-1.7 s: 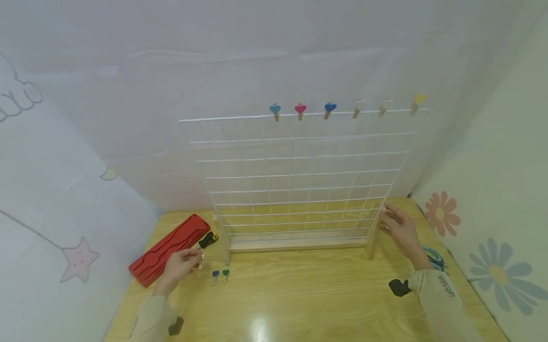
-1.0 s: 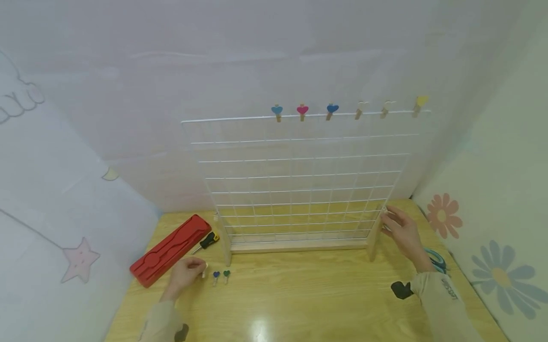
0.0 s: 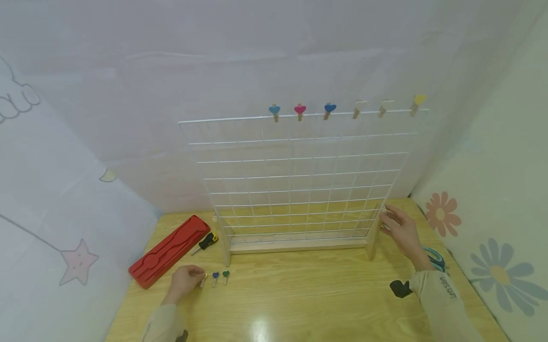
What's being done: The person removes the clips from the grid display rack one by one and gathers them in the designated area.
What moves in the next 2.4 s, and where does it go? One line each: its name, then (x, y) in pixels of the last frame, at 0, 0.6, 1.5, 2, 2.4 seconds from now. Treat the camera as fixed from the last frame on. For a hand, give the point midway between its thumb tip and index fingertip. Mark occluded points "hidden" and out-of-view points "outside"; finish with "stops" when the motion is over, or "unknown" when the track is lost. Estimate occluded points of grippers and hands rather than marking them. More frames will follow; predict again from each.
left hand: (196, 275) (190, 269) (208, 209) (231, 162) (245, 140)

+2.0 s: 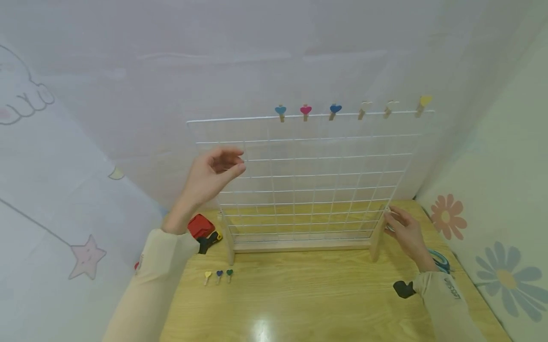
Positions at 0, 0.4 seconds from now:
left hand: (237, 161) (251, 140)

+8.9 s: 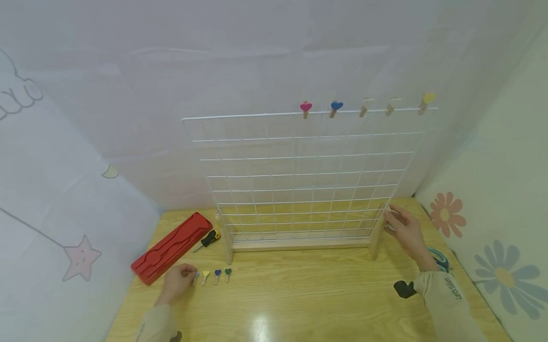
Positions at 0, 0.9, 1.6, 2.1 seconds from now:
left hand: (189, 273) (192, 225) (232, 196) (255, 160)

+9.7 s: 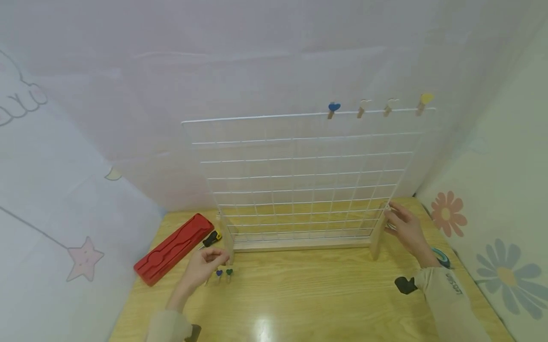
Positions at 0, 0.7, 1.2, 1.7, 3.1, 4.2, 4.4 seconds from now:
pink heart clip: (228, 261) (222, 288) (226, 292) stops
left hand: (221, 256) (216, 281) (220, 287) (222, 288) (218, 263) (254, 197) (261, 187)

